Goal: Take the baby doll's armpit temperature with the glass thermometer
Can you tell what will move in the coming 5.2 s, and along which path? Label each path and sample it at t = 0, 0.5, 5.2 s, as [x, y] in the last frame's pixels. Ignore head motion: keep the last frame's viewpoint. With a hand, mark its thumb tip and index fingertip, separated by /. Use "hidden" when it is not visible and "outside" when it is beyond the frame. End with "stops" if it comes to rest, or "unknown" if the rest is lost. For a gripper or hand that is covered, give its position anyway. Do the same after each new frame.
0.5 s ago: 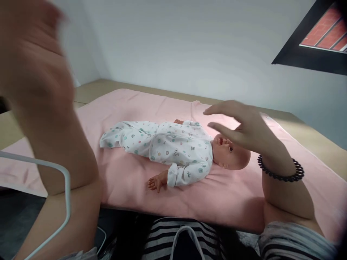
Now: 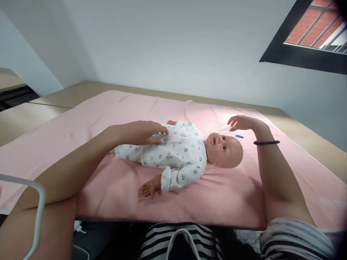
glass thermometer with blue end: [232, 135] hidden [312, 19]
right hand: [230, 131]/[228, 127] [235, 111]/[237, 111] [295, 45]/[280, 50]

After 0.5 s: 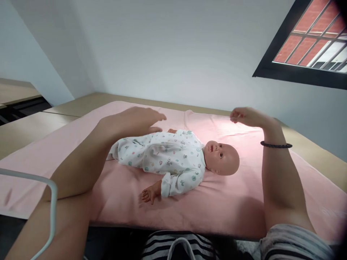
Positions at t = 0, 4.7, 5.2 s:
glass thermometer with blue end: hidden [264, 64] [301, 69]
right hand: [230, 120]/[232, 121] [259, 77]/[251, 79] [263, 83]/[285, 83]

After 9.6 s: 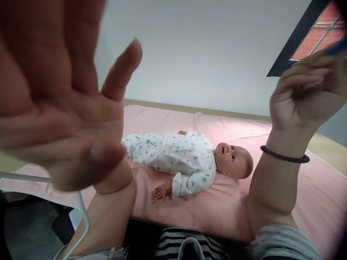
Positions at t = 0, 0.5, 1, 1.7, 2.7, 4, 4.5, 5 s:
glass thermometer with blue end: [328, 53] [219, 82] [210, 83] [208, 90] [222, 109] hidden hidden hidden
white patterned baby onesie: [171, 154] [171, 154] [171, 154] [171, 154] [171, 154] [178, 162] stops
right hand: [341, 66]/[304, 51] [247, 78]/[248, 80] [240, 81]/[236, 83] [237, 85]/[231, 89] [243, 100]/[242, 100] [217, 149]/[217, 147] unknown

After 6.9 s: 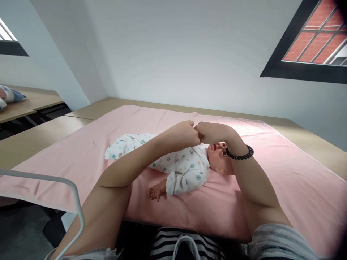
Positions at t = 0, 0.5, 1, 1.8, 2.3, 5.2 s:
white patterned baby onesie: [169, 158] [173, 165] [164, 149] [167, 154] [166, 154] [166, 161]
left hand: [183, 134]/[185, 144] [184, 139]/[183, 150] [188, 149]/[190, 156] [172, 142]/[174, 144] [165, 136]/[165, 138] [168, 158]/[176, 153]
right hand: [204, 141]/[205, 138] [206, 141]/[206, 139] [205, 141]/[201, 144] [200, 140]/[199, 141] [182, 139]/[176, 140] [206, 160]/[201, 158]

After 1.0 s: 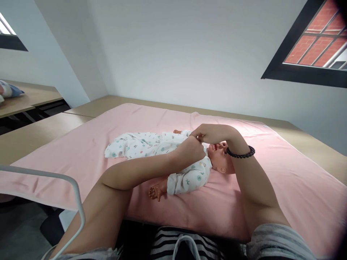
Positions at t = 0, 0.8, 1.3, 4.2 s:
white patterned baby onesie: [164, 148] [168, 153] [166, 153] [166, 160]
left hand: [189, 149]/[191, 156] [173, 141]/[175, 143] [167, 135]/[166, 137] [169, 157]/[176, 153]
right hand: [206, 141]/[202, 144] [201, 140]/[200, 141] [183, 139]/[177, 140] [207, 160]/[201, 158]

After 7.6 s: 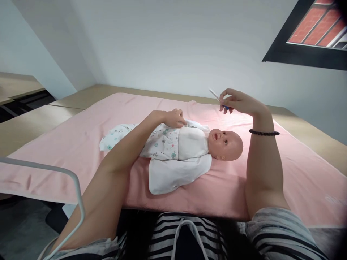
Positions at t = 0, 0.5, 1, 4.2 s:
glass thermometer with blue end: [219, 99] [198, 124] hidden hidden
white patterned baby onesie: [166, 144] [165, 146] [166, 145] [156, 139]
left hand: [183, 128]/[186, 128] [184, 127]/[185, 120] [182, 123]/[186, 118] unknown
right hand: [221, 104]/[219, 105] [204, 128]/[199, 129] [198, 128]/[193, 129] [204, 164]/[196, 167]

